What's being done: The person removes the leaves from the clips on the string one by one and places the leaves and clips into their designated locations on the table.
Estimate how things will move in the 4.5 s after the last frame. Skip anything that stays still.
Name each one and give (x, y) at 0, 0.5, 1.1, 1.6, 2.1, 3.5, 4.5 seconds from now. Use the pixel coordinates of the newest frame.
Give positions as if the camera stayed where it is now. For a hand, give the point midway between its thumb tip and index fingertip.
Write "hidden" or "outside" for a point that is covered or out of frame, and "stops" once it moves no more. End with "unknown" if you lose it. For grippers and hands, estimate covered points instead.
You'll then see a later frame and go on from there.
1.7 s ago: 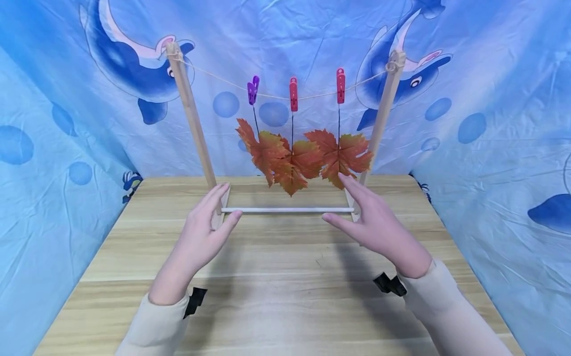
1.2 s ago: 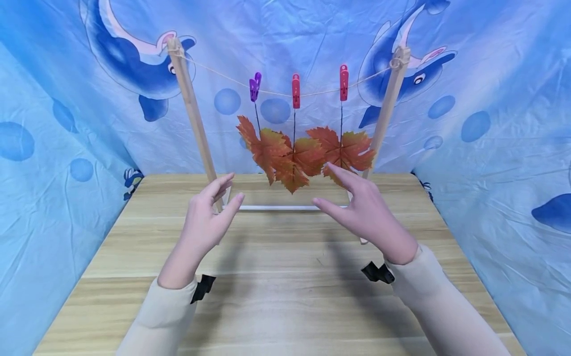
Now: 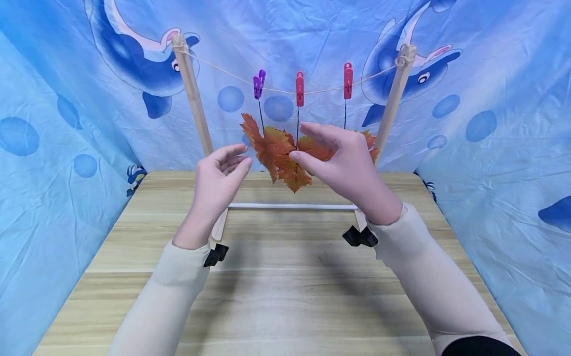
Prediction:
orange maple leaf: (272, 149) (272, 149) (272, 149) (272, 149) (272, 149) (267, 151) (266, 159)
purple clothespin: (259, 84) (259, 84) (259, 84) (259, 84) (257, 87) (255, 86) (259, 67)
left hand: (243, 152) (245, 135) (248, 117) (251, 106) (253, 102) (253, 107) (250, 118)
right hand: (289, 139) (278, 113) (260, 78) (246, 56) (246, 70) (242, 75) (249, 51)

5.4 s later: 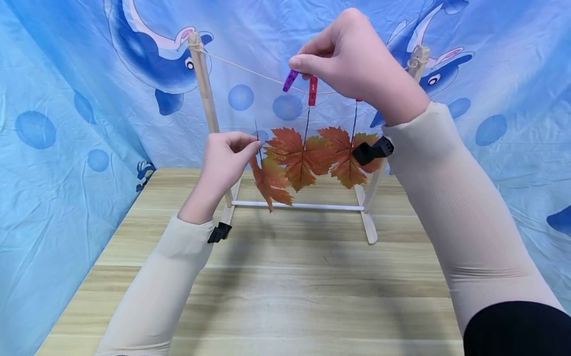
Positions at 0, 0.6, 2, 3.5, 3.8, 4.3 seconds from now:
orange maple leaf: (270, 179) (266, 202) (260, 243) (254, 276) stops
purple clothespin: (292, 78) (309, 113) (329, 179) (332, 207) (333, 211) (336, 216)
left hand: (255, 142) (255, 163) (263, 202) (268, 231) (269, 233) (270, 238)
right hand: (287, 60) (307, 100) (326, 177) (324, 211) (325, 213) (328, 217)

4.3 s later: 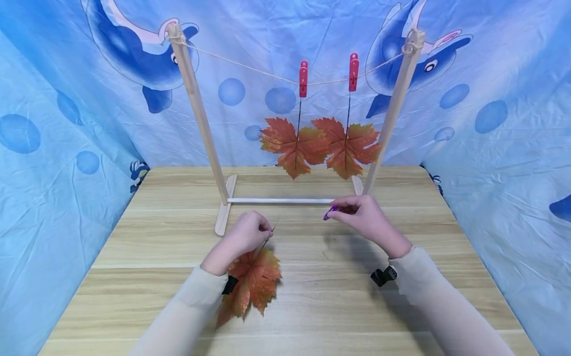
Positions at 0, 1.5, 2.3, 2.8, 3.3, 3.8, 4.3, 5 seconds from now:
purple clothespin: (332, 212) (329, 226) stops
left hand: (266, 235) (271, 239) (274, 241) (274, 238) (275, 227) (276, 214) (275, 199) (276, 175)
right hand: (324, 213) (328, 230) (331, 233) (330, 231) (328, 222) (322, 212) (319, 202) (317, 171)

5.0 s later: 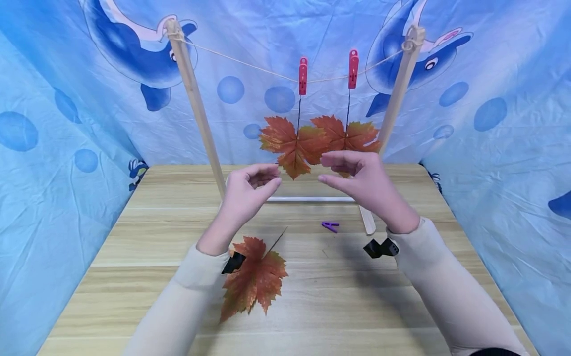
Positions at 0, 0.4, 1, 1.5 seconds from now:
left hand: (275, 174) (274, 156) (276, 132) (276, 113)
right hand: (316, 169) (312, 151) (318, 106) (309, 64)

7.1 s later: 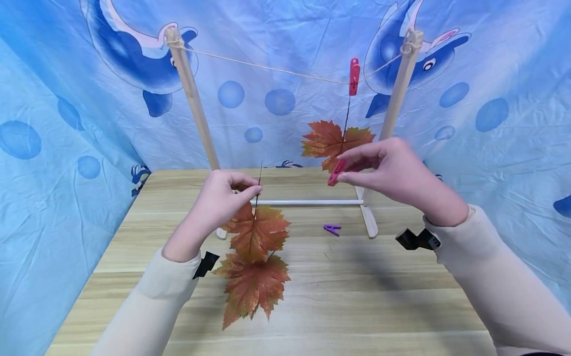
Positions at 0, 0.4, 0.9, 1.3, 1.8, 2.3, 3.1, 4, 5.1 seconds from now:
orange maple leaf: (257, 230) (252, 238) (248, 248) (247, 254) (248, 262) (248, 267) (251, 274) (251, 281) (253, 282)
red clothespin: (337, 172) (337, 184) (334, 198) (331, 208) (330, 216) (329, 223) (329, 233) stops
left hand: (254, 189) (252, 196) (251, 202) (250, 208) (252, 214) (253, 218) (257, 228) (261, 236) (261, 238)
right hand: (335, 173) (336, 185) (332, 198) (330, 209) (330, 215) (331, 226) (332, 237) stops

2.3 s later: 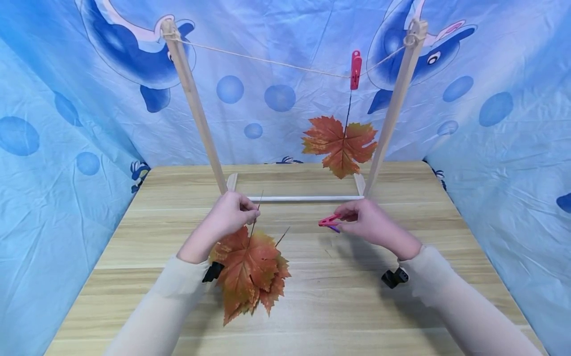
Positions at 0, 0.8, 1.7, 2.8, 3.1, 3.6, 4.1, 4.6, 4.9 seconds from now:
orange maple leaf: (247, 265) (250, 272) (251, 279) stops
red clothespin: (329, 221) (330, 231) (333, 235) stops
left hand: (252, 215) (257, 225) (261, 233) (261, 235) (260, 236) (262, 226) (261, 214) (265, 204) (270, 200)
right hand: (331, 224) (333, 235) (335, 239) (335, 238) (336, 238) (337, 232) (337, 221) (340, 211) (343, 203)

